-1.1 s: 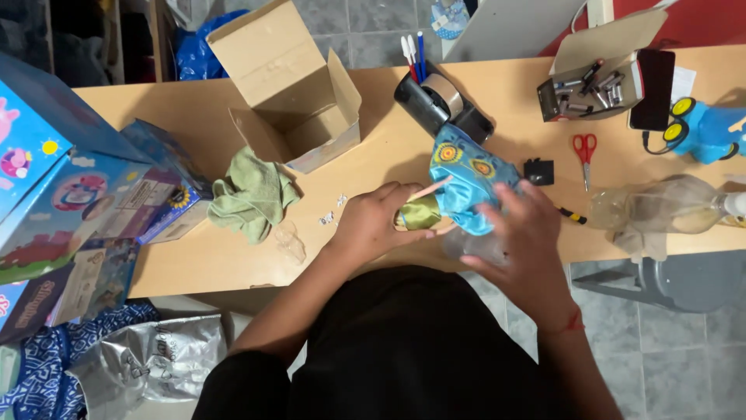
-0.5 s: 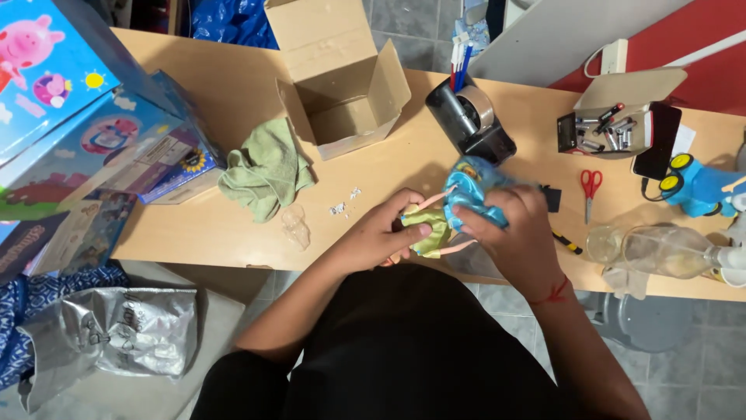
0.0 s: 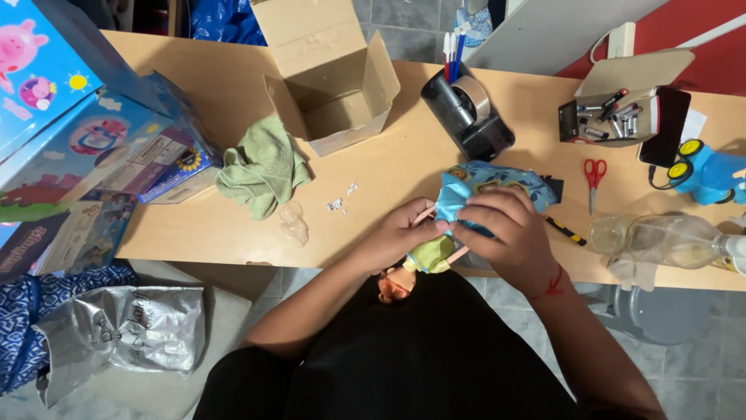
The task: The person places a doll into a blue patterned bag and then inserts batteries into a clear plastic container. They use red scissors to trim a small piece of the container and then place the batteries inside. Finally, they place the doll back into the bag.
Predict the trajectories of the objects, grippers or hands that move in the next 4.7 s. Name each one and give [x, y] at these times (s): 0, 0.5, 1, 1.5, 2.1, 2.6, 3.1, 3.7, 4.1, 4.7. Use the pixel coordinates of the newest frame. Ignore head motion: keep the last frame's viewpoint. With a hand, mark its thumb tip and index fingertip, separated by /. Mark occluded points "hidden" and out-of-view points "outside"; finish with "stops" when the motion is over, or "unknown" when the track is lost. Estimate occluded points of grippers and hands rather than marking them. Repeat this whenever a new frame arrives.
doll torso with green top and auburn hair: [427, 254] [417, 251] [419, 284] [418, 208] stops
blue patterned fabric doll skirt (bag): [487, 192] [460, 198] [505, 183] [638, 282] [543, 254] [524, 251] [496, 241] [518, 257] [520, 254] [526, 255]
clear plastic cone container: [484, 250] [484, 250] [484, 250] [484, 250] [484, 250] [484, 250] [489, 239] [508, 246] [512, 244] [519, 245]
left hand: [450, 222]/[452, 216] [426, 213]/[435, 208] [438, 265]/[453, 259] [430, 210]/[421, 175] [505, 266]/[498, 222] [520, 286]/[516, 233] [499, 266]/[466, 228] [525, 272]/[511, 256] [526, 271]/[515, 266] [525, 266]/[522, 262]
right hand: [457, 229]/[445, 225] [460, 264]/[455, 240] [519, 196]/[523, 194] [719, 326]/outside [568, 278]/[597, 258] [552, 282]/[566, 219] [499, 271]/[508, 223] [525, 272]/[524, 244] [528, 265]/[547, 247] [537, 263]/[553, 259]

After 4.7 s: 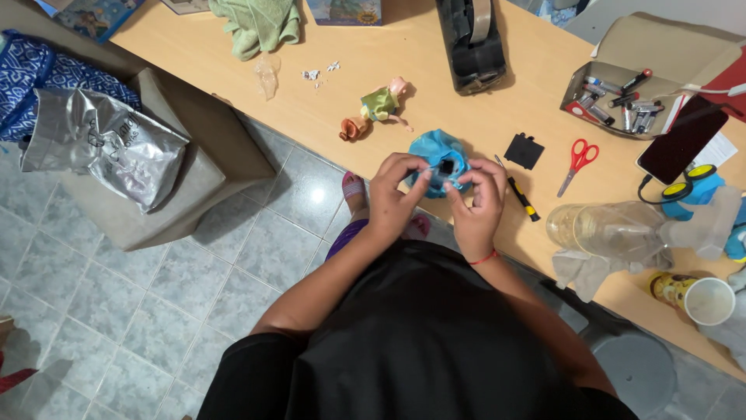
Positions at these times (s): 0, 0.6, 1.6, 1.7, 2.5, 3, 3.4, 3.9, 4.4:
blue patterned fabric doll skirt (bag): [438, 162] [441, 163] [439, 154] [435, 157] [441, 171] [440, 178] [428, 149] outside outside
clear plastic cone container: [446, 168] [450, 168] [452, 163] [437, 162] [447, 171] [453, 182] [450, 166] outside outside
left hand: [431, 171]/[429, 164] [434, 178]/[432, 176] [445, 179]/[439, 167] [429, 168]/[420, 148] [447, 205]/[440, 142] [432, 205]/[438, 147] [402, 170]/[424, 111] outside outside
right hand: [447, 179]/[465, 182] [465, 185]/[461, 190] [442, 177]/[469, 148] [444, 185]/[477, 138] [426, 192]/[435, 151] [430, 205]/[448, 163] [419, 164]/[446, 130] outside outside

